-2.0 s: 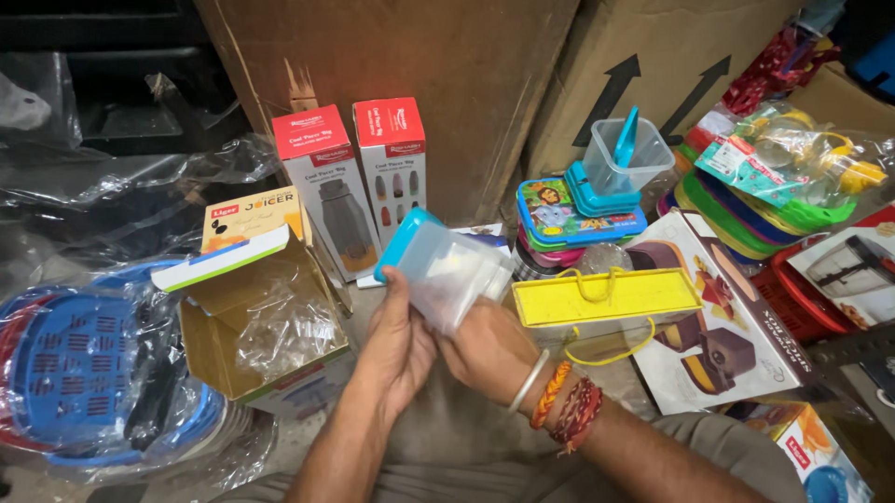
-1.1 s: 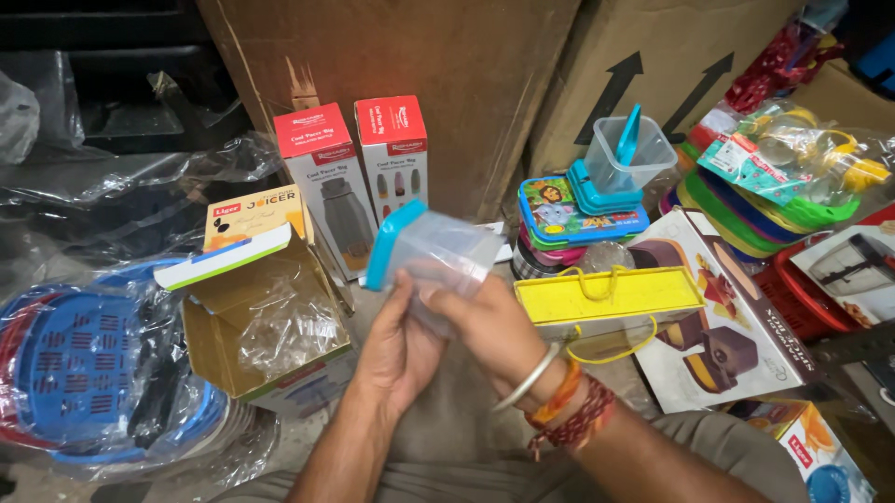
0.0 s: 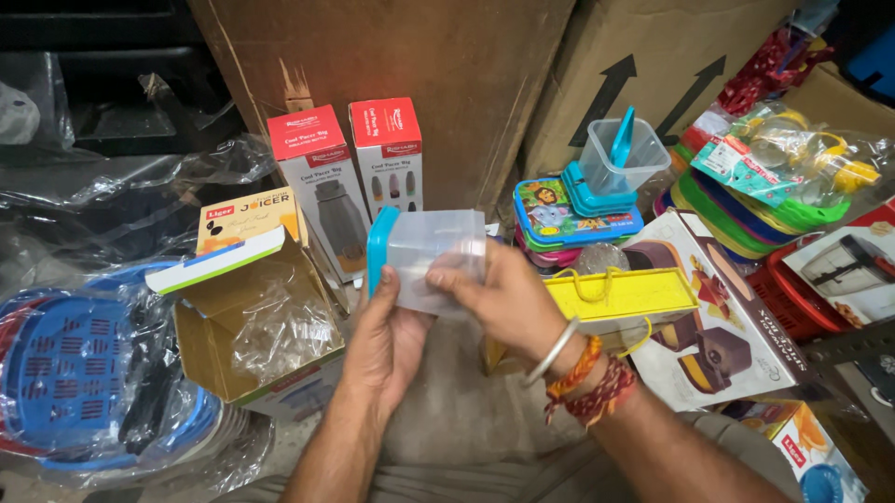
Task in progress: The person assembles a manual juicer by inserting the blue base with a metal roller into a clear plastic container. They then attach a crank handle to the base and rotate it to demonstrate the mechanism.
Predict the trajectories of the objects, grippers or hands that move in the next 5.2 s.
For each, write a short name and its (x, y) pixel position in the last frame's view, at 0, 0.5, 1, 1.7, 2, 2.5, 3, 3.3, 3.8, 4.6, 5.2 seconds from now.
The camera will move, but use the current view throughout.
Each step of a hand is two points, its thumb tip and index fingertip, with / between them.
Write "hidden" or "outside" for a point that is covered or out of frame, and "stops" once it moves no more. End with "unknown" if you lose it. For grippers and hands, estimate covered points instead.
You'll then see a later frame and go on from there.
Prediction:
clear plastic container with blue lid: (427, 260) (468, 250) (474, 216) (470, 200) (463, 198) (451, 203) (444, 203) (443, 203) (442, 201) (448, 184) (456, 199)
left hand: (388, 266)/(409, 238) (438, 247)/(410, 215) (460, 223)/(460, 204) (433, 210)/(462, 204) (419, 202)/(468, 202) (421, 206)/(454, 206) (427, 212)/(422, 195) (429, 211)/(416, 191) (401, 209)/(424, 201) (421, 202)/(443, 197) (439, 200)/(438, 182)
right hand: (437, 277)/(428, 271) (474, 251)/(483, 224) (501, 212)/(521, 147) (497, 229)/(499, 165) (476, 259)/(477, 193) (492, 237)/(486, 190) (473, 249)/(486, 189) (470, 244)/(484, 187) (482, 234)/(487, 184) (455, 259)/(465, 178) (477, 217)/(495, 153)

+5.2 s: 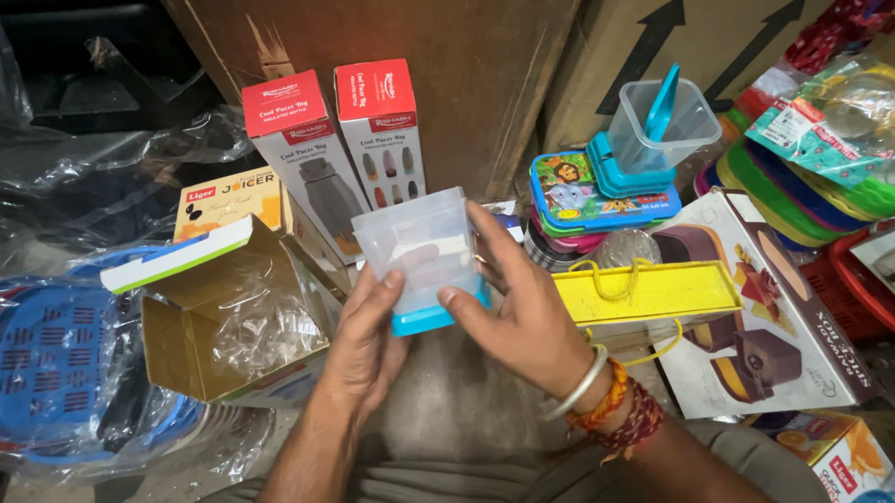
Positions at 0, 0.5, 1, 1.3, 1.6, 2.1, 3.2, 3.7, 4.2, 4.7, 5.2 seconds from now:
clear plastic container with blue lid: (422, 263) (442, 229) (429, 277) (434, 273) (417, 288) (426, 278) (438, 280) (428, 267) (435, 250) (415, 250) (409, 253)
left hand: (397, 269)/(408, 227) (419, 284)/(354, 212) (370, 261)/(409, 238) (387, 279)/(399, 232) (369, 271)/(409, 245) (382, 282)/(402, 235) (393, 278)/(411, 242) (380, 276)/(422, 253) (389, 285)/(429, 259) (363, 260)/(442, 260) (372, 267)/(444, 262)
right hand: (445, 295)/(473, 203) (483, 261)/(487, 256) (415, 392)/(405, 304) (428, 303)/(409, 275) (390, 386)/(376, 296) (423, 301)/(397, 293) (423, 306)/(402, 294) (439, 329)/(442, 302) (458, 263)/(500, 179) (420, 329)/(439, 224) (456, 265)/(435, 224)

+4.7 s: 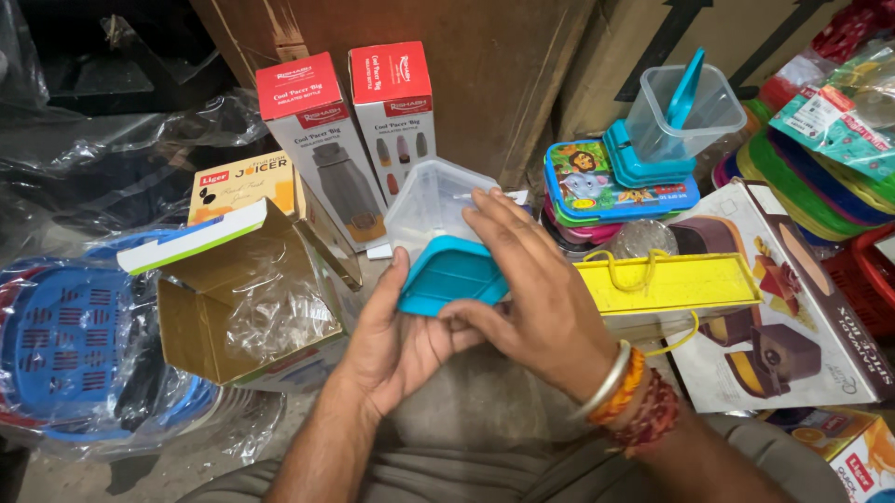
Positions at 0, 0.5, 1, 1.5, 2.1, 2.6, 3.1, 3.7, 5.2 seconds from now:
clear plastic container with blue lid: (445, 238) (438, 240) (409, 238) (462, 257) (489, 276) (480, 270) (428, 254) (422, 232) (457, 227)
left hand: (394, 246)/(467, 248) (403, 253)/(469, 250) (461, 286)/(429, 234) (450, 295)/(400, 224) (450, 310)/(443, 237) (452, 298)/(435, 217) (368, 254)/(422, 219) (353, 242)/(401, 212) (397, 245)/(430, 215)
right hand: (449, 312)/(470, 213) (485, 253)/(465, 212) (435, 310)/(471, 203) (507, 238)/(510, 221) (522, 228)/(528, 201) (539, 229)/(522, 196) (502, 253)/(511, 252) (478, 269)/(516, 275) (434, 295)/(421, 245)

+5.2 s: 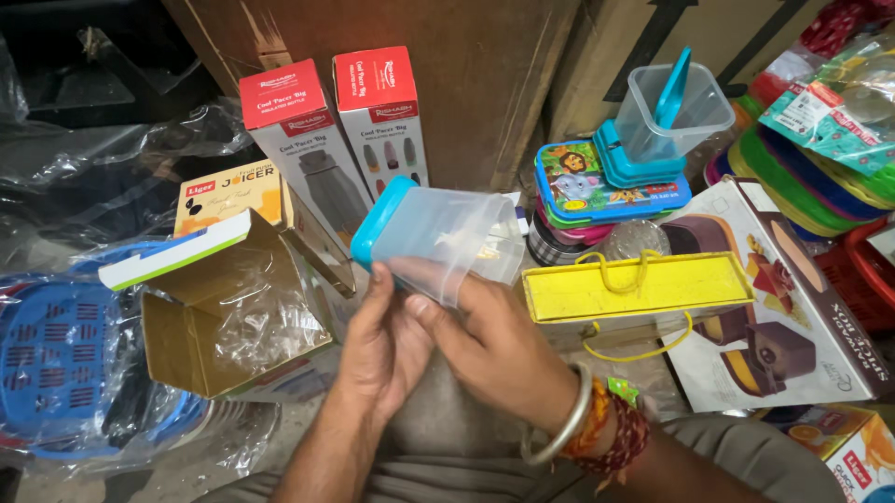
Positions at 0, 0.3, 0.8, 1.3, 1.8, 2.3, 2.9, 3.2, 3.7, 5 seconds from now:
clear plastic container with blue lid: (438, 243) (441, 254) (436, 259) (444, 250) (432, 272) (434, 269) (419, 265) (417, 277) (402, 272) (419, 226)
left hand: (379, 262)/(413, 229) (377, 263)/(411, 242) (363, 261)/(415, 225) (375, 261)/(406, 240) (361, 257)/(426, 250) (371, 269)/(424, 240) (326, 268)/(413, 230) (332, 260)/(422, 244) (325, 260)/(405, 238) (390, 261)/(393, 226)
right hand: (414, 314)/(400, 264) (423, 359)/(416, 290) (412, 335)/(403, 268) (424, 329)/(414, 289) (414, 365)/(402, 303) (436, 302)/(408, 261) (394, 362)/(383, 300) (375, 412)/(392, 307) (391, 364)/(384, 324) (485, 239)/(479, 204)

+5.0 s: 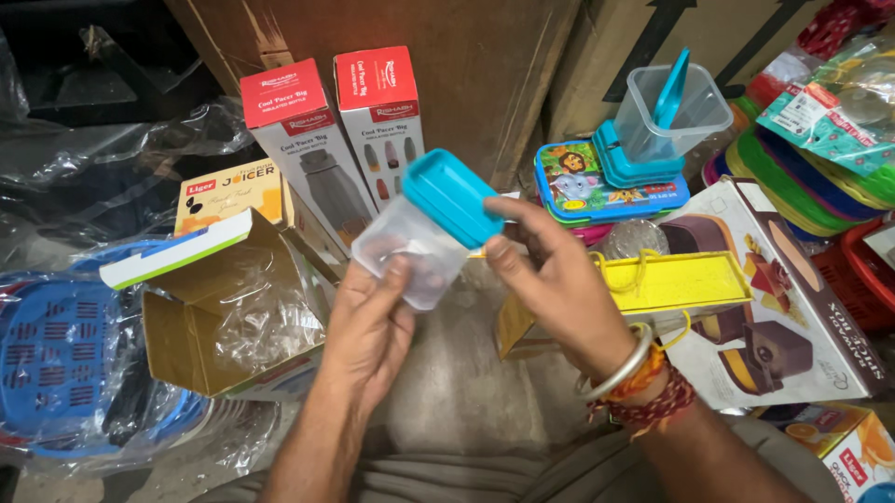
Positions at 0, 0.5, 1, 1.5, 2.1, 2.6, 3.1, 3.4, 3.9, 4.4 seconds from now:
clear plastic container with blue lid: (425, 228) (439, 251) (443, 249) (435, 256) (425, 248) (418, 255) (423, 265) (419, 248) (425, 256) (411, 275)
left hand: (396, 261)/(399, 227) (458, 299)/(464, 273) (464, 300)/(470, 280) (452, 293)/(459, 265) (438, 282)/(445, 259) (375, 247)/(419, 234) (367, 249)/(421, 246) (353, 249)/(408, 238) (440, 285)/(446, 248) (356, 248)/(405, 233)
right hand: (490, 240)/(483, 206) (488, 247)/(486, 249) (485, 246)/(507, 262) (475, 248)/(496, 257) (469, 252)/(488, 253) (464, 257)/(491, 231) (408, 347)/(427, 249) (406, 355)/(392, 290) (495, 247)/(481, 217) (472, 277)/(458, 245)

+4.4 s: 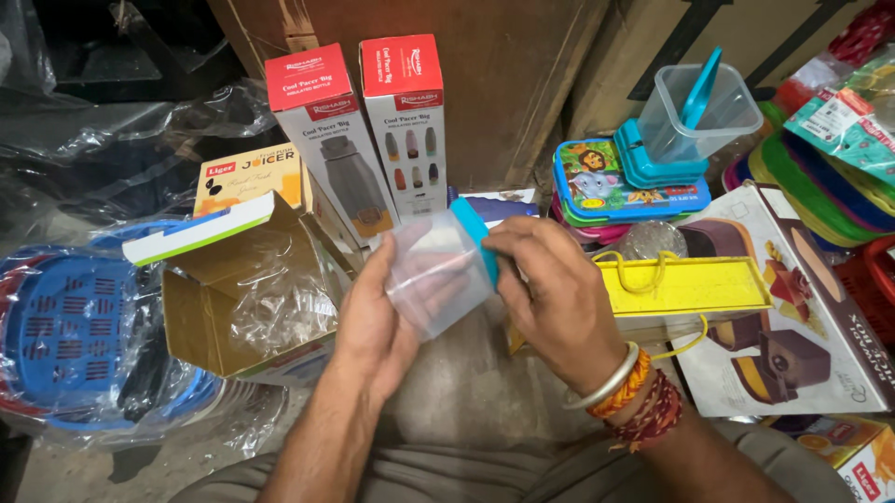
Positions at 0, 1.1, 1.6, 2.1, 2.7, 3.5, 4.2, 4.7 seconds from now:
clear plastic container with blue lid: (439, 265) (453, 251) (450, 250) (437, 261) (439, 262) (432, 235) (435, 233) (414, 252)
left hand: (384, 236)/(432, 223) (385, 244)/(437, 241) (448, 277)/(472, 256) (375, 234)/(440, 224) (401, 245)/(440, 233) (410, 246)/(454, 229) (367, 230)/(424, 215) (437, 277)/(427, 249)
right hand: (503, 270)/(491, 237) (439, 344)/(414, 275) (494, 255)/(509, 200) (484, 289)/(469, 229) (466, 284)/(452, 208) (469, 297)/(480, 191) (433, 329)/(410, 263) (466, 336)/(450, 235)

